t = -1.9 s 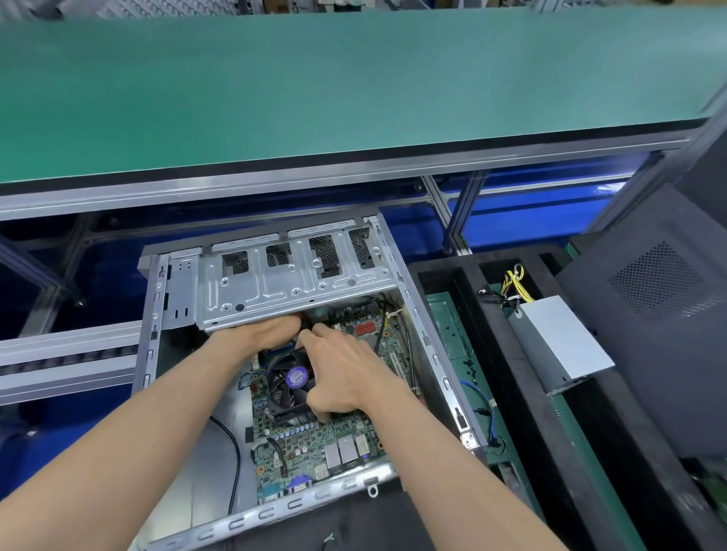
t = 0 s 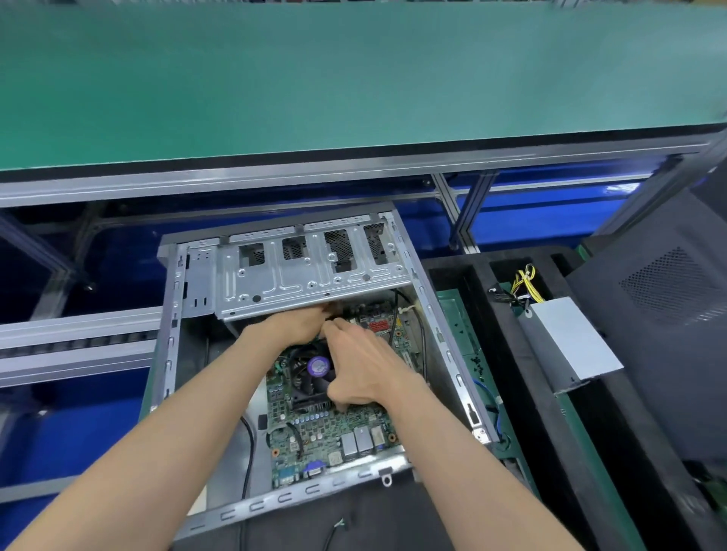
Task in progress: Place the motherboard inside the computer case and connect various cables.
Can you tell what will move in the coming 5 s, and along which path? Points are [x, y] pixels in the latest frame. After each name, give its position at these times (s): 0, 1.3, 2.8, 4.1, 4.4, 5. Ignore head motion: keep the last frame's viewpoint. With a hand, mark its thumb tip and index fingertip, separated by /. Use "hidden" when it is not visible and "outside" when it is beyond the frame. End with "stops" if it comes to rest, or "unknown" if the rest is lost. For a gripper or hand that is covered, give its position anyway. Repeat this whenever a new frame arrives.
thin black cable with green connector: hidden [275, 319] [323, 319] stops
left hand: [320, 310]/[322, 326] [262, 331]/[261, 335] [260, 438]/[263, 388] [258, 294]/[262, 290] [281, 291]/[282, 283] [284, 299]/[280, 292]
right hand: [341, 393]/[333, 343] [338, 395]/[316, 333] [336, 383]/[318, 324] [335, 410]/[316, 334] [333, 411]/[317, 333] [339, 405]/[319, 346]

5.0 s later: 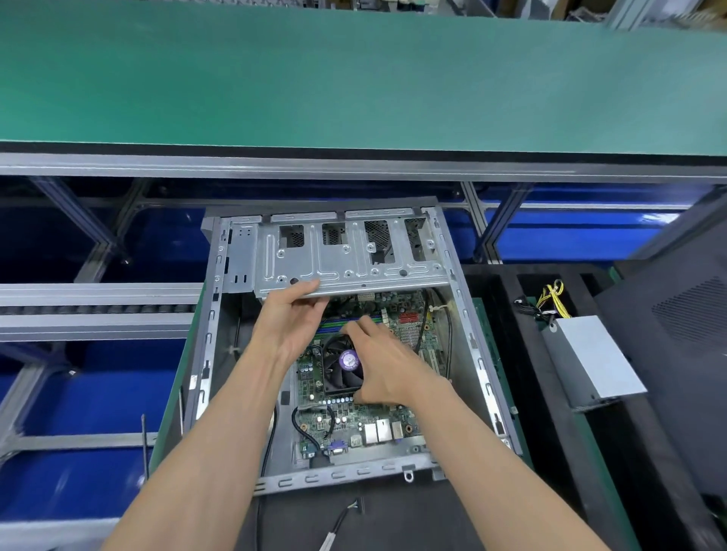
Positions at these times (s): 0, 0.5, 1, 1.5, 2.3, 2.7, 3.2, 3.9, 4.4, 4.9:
green motherboard with CPU fan: [363, 375] [368, 384] [373, 390] [374, 392] [372, 393] [372, 388] stops
thin black cable with green connector: [354, 308] [354, 308] [354, 308] [354, 308] [354, 308] [354, 308] [354, 308] [339, 309] [310, 326] [325, 315]
left hand: [324, 283]/[322, 275] [324, 291]/[323, 284] [322, 294]/[321, 284] [322, 292]/[319, 283] [326, 289]/[327, 280] [328, 285]/[325, 276] [352, 321]/[325, 314] [312, 330]/[315, 338] [299, 337]/[297, 325] [313, 327]/[304, 308]
right hand: [362, 391]/[348, 332] [359, 398]/[346, 331] [372, 408]/[357, 351] [377, 408]/[360, 364] [377, 408]/[360, 367] [372, 402]/[354, 350] [359, 419]/[357, 357] [343, 425]/[352, 353] [317, 330]/[304, 310] [320, 316]/[317, 320]

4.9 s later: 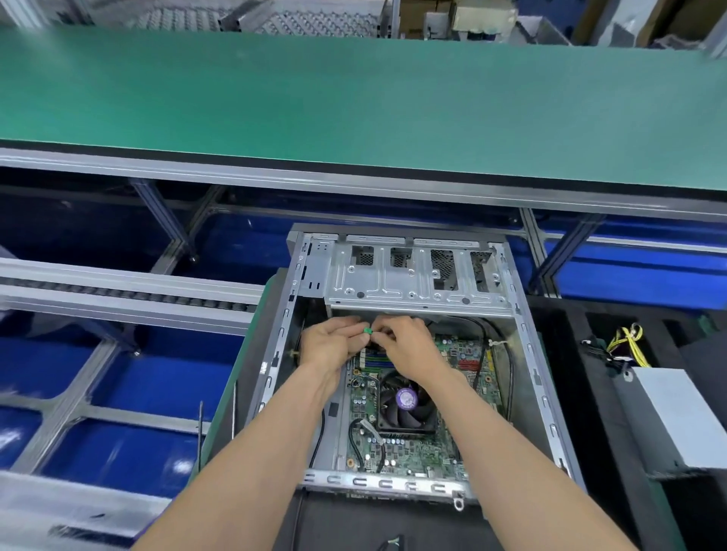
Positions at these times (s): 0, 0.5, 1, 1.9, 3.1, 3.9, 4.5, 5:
black cable with white label: [301, 502] [301, 502] [301, 502] hidden hidden [296, 338] [339, 426] [372, 404]
thin black cable with green connector: [379, 331] [378, 328] [373, 325] [366, 333] [362, 335] [373, 335] [421, 329] hidden
left hand: [367, 341]/[360, 321] [369, 339]/[362, 320] [349, 357]/[352, 344] [349, 360]/[358, 343] [343, 359]/[355, 338] [340, 379]/[334, 364] [338, 349]/[341, 320] [379, 374]/[385, 372]
right hand: [374, 330]/[370, 334] [376, 327]/[369, 329] [371, 319]/[370, 321] [363, 330]/[358, 330] [361, 335]/[357, 336] [364, 339]/[359, 322] [336, 361]/[348, 370] [367, 330]/[358, 318]

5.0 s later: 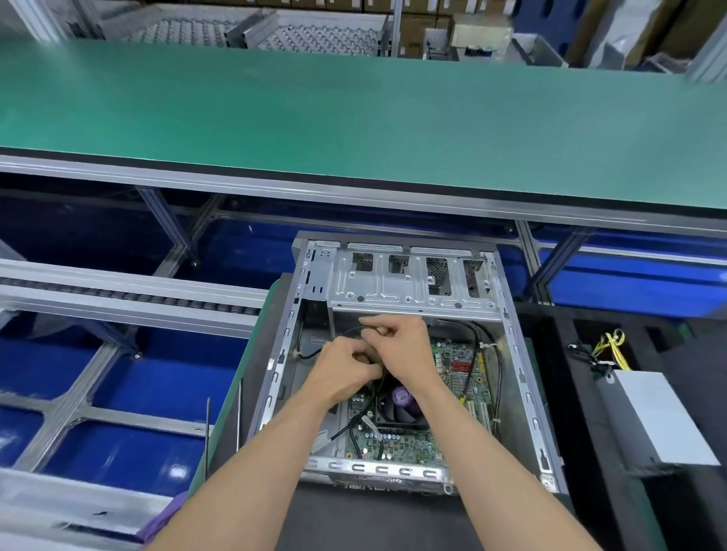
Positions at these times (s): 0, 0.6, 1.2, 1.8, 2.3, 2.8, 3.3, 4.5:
black cable with white label: [370, 398] [386, 360] [373, 355] [407, 351] [377, 347] [331, 424] [336, 422] [340, 420]
left hand: [377, 372]/[383, 370] [366, 329]/[377, 332] [325, 349]/[327, 358] [409, 350]/[417, 328] [368, 342]/[377, 344] [390, 339]/[396, 329] [388, 338]/[397, 323] [399, 349]/[400, 327]
right hand: [366, 331]/[358, 320] [369, 362]/[365, 346] [416, 358]/[411, 347] [400, 348]/[412, 336] [410, 332]/[407, 327] [397, 342]/[394, 329] [391, 343]/[391, 330] [395, 341]/[400, 334]

